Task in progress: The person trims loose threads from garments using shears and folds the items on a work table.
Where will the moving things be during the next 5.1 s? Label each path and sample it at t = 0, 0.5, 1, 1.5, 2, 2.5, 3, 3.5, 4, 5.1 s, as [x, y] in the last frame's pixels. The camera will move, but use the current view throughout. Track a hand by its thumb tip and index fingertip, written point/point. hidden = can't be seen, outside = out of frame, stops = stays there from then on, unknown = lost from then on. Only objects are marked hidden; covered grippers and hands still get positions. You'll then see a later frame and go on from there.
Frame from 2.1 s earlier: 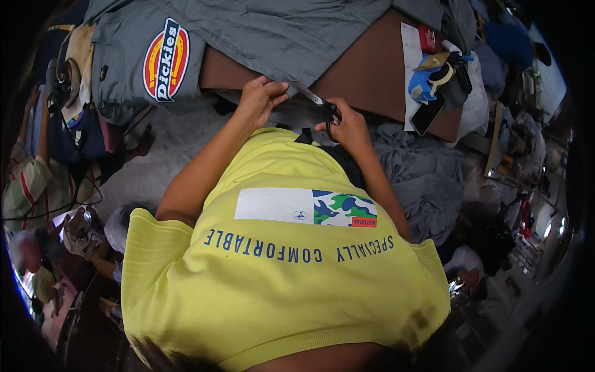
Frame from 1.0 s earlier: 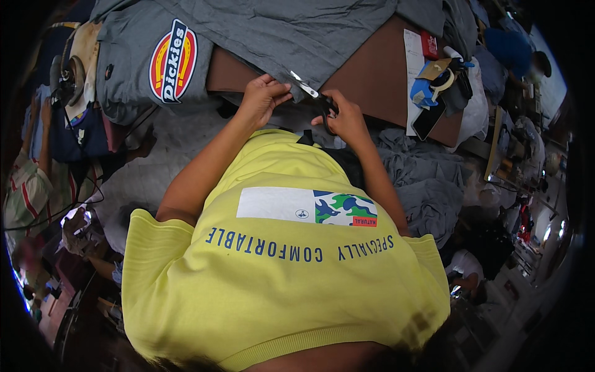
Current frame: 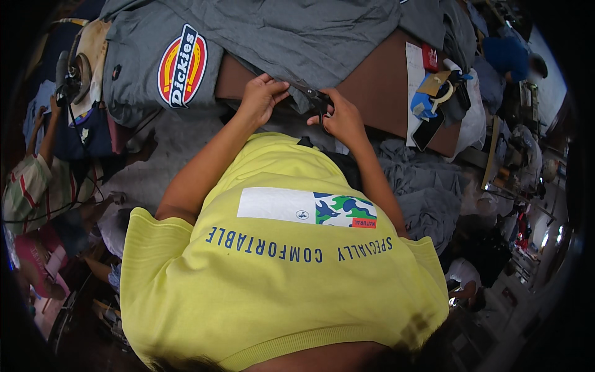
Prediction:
black-handled shears: [312, 95] [312, 94] [312, 93] [309, 86] [304, 80] [298, 73] [288, 63] [282, 56] [279, 52] [275, 46]
gray T-shirt: [307, 35] [304, 33] [300, 28] [298, 23] [296, 20] [295, 16] [294, 14] [290, 11] stops
left hand: [285, 82]/[284, 76] [281, 75]/[279, 69] [275, 69]/[274, 64] [268, 65]/[268, 57] [267, 62]/[266, 54] [264, 60]/[265, 51] [258, 52]/[258, 45] [252, 47]/[252, 38] [248, 43]/[248, 34] [237, 35]/[231, 25]
right hand: [313, 122]/[324, 98] [312, 118]/[326, 94] [309, 115]/[321, 92] [309, 110]/[320, 90] [305, 103]/[315, 83] [300, 95]/[308, 75] [298, 85]/[300, 64] [282, 81]/[294, 59] [280, 78]/[291, 56] [286, 67]/[288, 47]

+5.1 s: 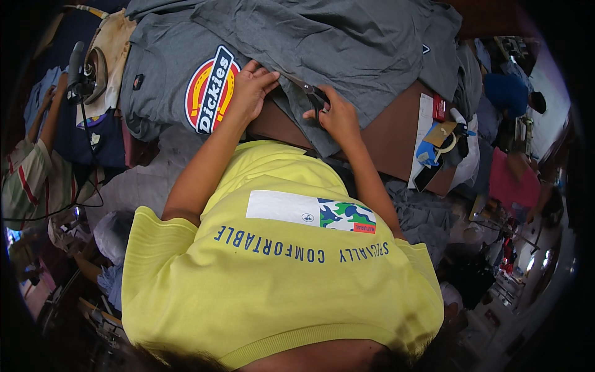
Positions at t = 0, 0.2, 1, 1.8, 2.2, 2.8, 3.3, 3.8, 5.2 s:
black-handled shears: [309, 89] [305, 85] [306, 85] [298, 70] [301, 74] [296, 66] [289, 57] [282, 51] [270, 40]
gray T-shirt: [330, 54] [329, 53] [328, 47] [329, 41] [329, 40] [329, 39] [329, 38] [328, 34] [327, 28]
left hand: [276, 72]/[270, 59] [278, 74]/[270, 58] [267, 63]/[256, 46] [266, 58]/[256, 42] [261, 50]/[252, 37] [260, 48]/[247, 33] [259, 48]/[245, 29] [252, 43]/[240, 27] [240, 36]/[226, 21]
right hand: [316, 111]/[321, 92] [313, 107]/[317, 87] [306, 106]/[317, 87] [296, 97]/[311, 72] [300, 95]/[310, 74] [293, 91]/[307, 69] [299, 77]/[300, 58] [287, 77]/[295, 53] [273, 68]/[284, 40]

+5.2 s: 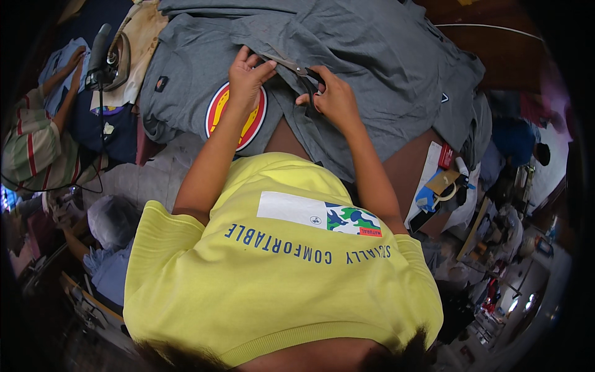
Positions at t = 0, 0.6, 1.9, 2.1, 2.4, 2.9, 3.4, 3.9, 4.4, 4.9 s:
black-handled shears: [301, 72] [298, 66] [292, 61] [296, 65] [291, 60] [320, 88] [330, 173] [405, 226] [418, 170] [387, 182]
gray T-shirt: [358, 70] [359, 70] [357, 66] [357, 65] [355, 64] [348, 68] [354, 95] [356, 127] [357, 107] [353, 115]
left hand: [273, 62]/[261, 42] [269, 58]/[257, 38] [261, 51]/[248, 32] [261, 49]/[250, 31] [256, 50]/[245, 33] [243, 41]/[227, 24] [250, 24]/[251, 25] [234, 69]/[222, 52] [278, 86]/[285, 72] [302, 158]/[311, 138]
right hand: [299, 101]/[314, 74] [297, 96]/[311, 68] [288, 90]/[305, 58] [295, 86]/[307, 65] [288, 86]/[305, 57] [303, 105]/[324, 78] [336, 181]/[345, 167] [394, 230]/[403, 218] [410, 170]/[422, 167] [384, 193]/[394, 180]

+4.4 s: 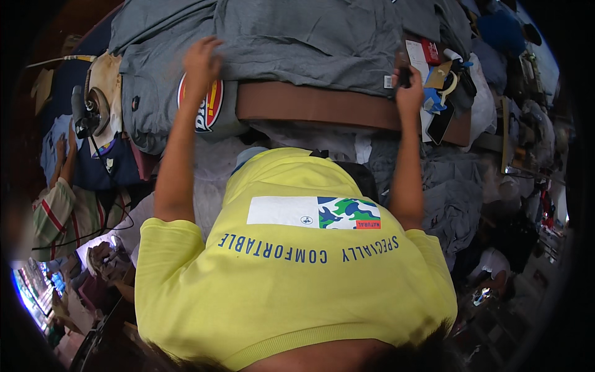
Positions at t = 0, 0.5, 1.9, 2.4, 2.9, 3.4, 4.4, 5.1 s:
black-handled shears: [403, 71] [381, 99] [415, 89] [419, 93] [396, 77] [377, 77] [412, 74] [416, 93]
gray T-shirt: [307, 39] [307, 46] [315, 47] [303, 47] [301, 44] [294, 46] [310, 44] [323, 42]
left hand: [223, 54]/[222, 40] [280, 108]/[278, 85] [332, 109]/[337, 88] [261, 90]/[253, 70] [260, 91]/[254, 70] [272, 90]/[263, 68] [251, 69]/[254, 54] [278, 127]/[281, 124]
right hand: [395, 74]/[406, 66] [385, 112]/[387, 94] [402, 80]/[416, 76] [406, 86]/[419, 83] [386, 77]/[397, 70] [368, 84]/[378, 74] [395, 83]/[407, 75] [407, 99]/[413, 96]

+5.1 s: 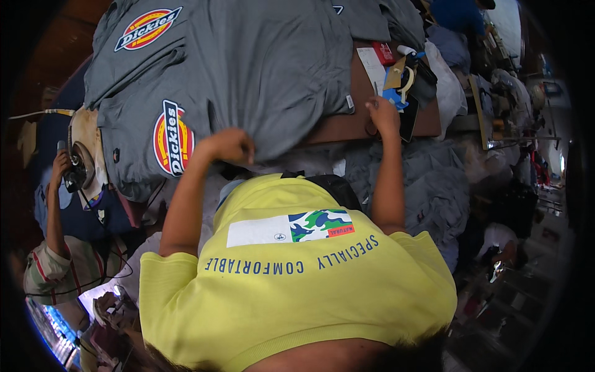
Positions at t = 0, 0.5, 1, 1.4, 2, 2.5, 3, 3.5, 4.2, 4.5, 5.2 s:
black-handled shears: [377, 96] [377, 102] [377, 110] [377, 119] stops
gray T-shirt: [274, 70] [261, 72] [331, 137] [301, 159] [254, 64] [252, 48] [255, 55] [275, 46] [280, 119] [263, 166] [299, 107]
left hand: [248, 160]/[251, 156] [209, 72]/[193, 60] [221, 104]/[227, 92] [164, 151]/[162, 171] [218, 65]/[213, 46] [246, 90]/[245, 84] [306, 132]/[300, 124] [266, 92]/[256, 72] [201, 101]/[192, 81] [298, 153]/[302, 136] [68, 182]/[55, 128]
right hand: [368, 104]/[373, 100] [296, 53]/[296, 49] [481, 179]/[474, 165] [439, 159]/[441, 148] [343, 58]/[349, 46] [327, 88]/[328, 80] [279, 87]/[275, 77] [300, 54]/[296, 46] [343, 89]/[341, 82] [313, 105]/[312, 99] [457, 106]/[454, 90]

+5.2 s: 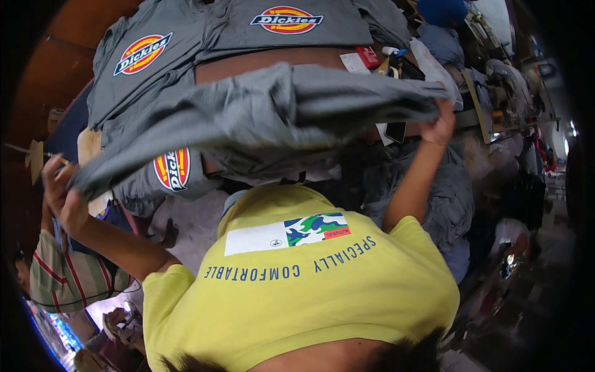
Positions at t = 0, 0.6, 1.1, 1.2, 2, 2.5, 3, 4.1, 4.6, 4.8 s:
gray T-shirt: [265, 116] [259, 110] [278, 103] [283, 104] [247, 77] [296, 9] [243, 92] [226, 38] [233, 95] hidden
left hand: [73, 191]/[61, 146] [204, 100]/[197, 92] [220, 188]/[221, 176] [223, 196]/[221, 184] [237, 133]/[220, 123] [220, 101]/[228, 98] [160, 131]/[159, 125] unknown
right hand: [438, 96]/[435, 81] [325, 98]/[324, 91] [384, 123]/[383, 114] [396, 127]/[397, 121] [237, 143]/[227, 123] unknown

